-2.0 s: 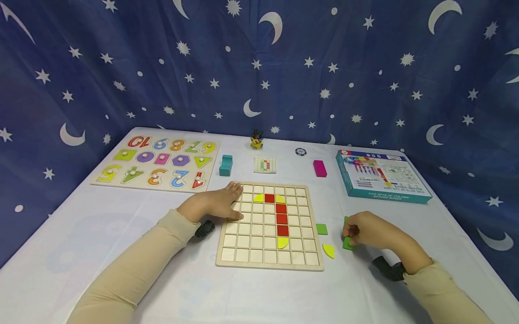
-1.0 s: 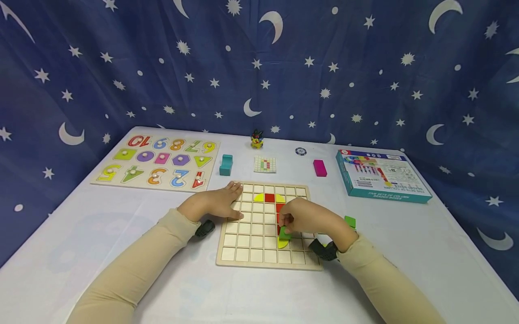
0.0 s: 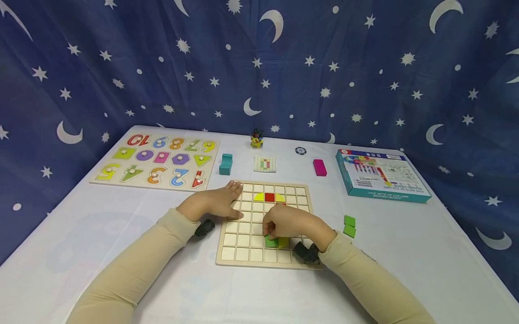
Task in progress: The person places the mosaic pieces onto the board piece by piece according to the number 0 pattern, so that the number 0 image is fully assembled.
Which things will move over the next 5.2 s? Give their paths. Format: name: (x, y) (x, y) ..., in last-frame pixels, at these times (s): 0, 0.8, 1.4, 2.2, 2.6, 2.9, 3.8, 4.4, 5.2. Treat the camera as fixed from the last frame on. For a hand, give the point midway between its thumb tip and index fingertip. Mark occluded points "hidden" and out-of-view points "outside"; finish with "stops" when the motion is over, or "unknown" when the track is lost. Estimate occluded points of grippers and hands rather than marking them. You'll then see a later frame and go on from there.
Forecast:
yellow quarter-circle tile: (329, 249) (329, 249) (329, 249) (328, 251) (326, 255) (327, 255) (264, 229) (258, 239) (258, 240)
right hand: (267, 239) (288, 232) (330, 245) (327, 250) (328, 251) (327, 251) (264, 225) (254, 235) (270, 228)

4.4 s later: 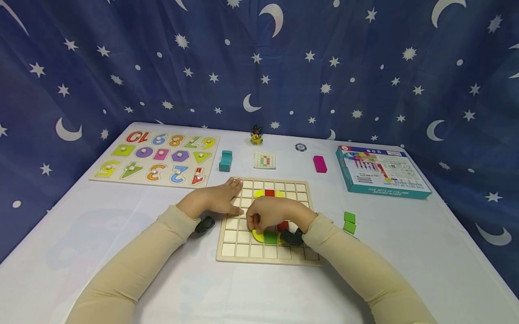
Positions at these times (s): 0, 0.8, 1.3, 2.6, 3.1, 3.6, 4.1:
green square tile: (322, 225) (322, 225) (322, 225) (322, 224) (319, 219) (286, 209) (259, 202)
right hand: (254, 232) (270, 225) (311, 220) (320, 225) (319, 215) (286, 204) (258, 198)

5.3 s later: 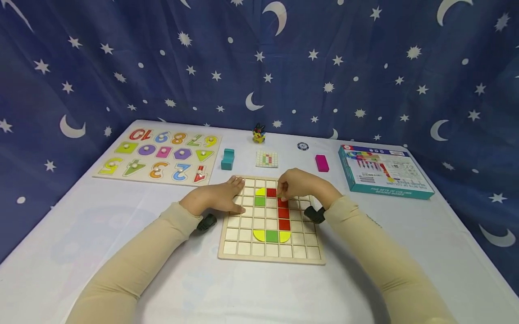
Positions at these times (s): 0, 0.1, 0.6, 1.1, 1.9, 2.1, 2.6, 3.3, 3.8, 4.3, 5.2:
green square tile: hidden hidden hidden (351, 216) (335, 213) (330, 213) (300, 205) (261, 210) stops
right hand: (281, 198) (288, 199) (325, 204) (347, 216) (334, 212) (329, 209) (299, 201) (259, 206) (256, 210) (268, 208) (335, 219)

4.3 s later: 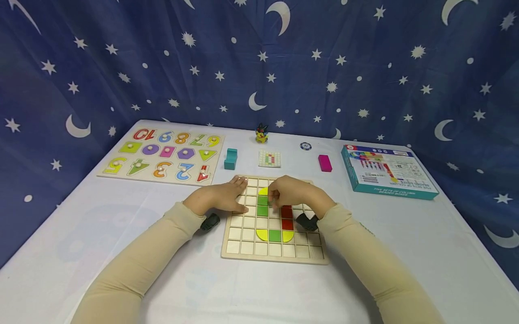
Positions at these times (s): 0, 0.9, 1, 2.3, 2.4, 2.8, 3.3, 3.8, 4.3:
green square tile: (351, 225) (351, 225) (351, 225) (330, 217) (323, 214) (296, 210) (266, 217) (262, 222) hidden
right hand: (271, 207) (338, 219) (341, 222) (328, 215) (322, 212) (294, 209) (262, 216) (258, 220) unknown

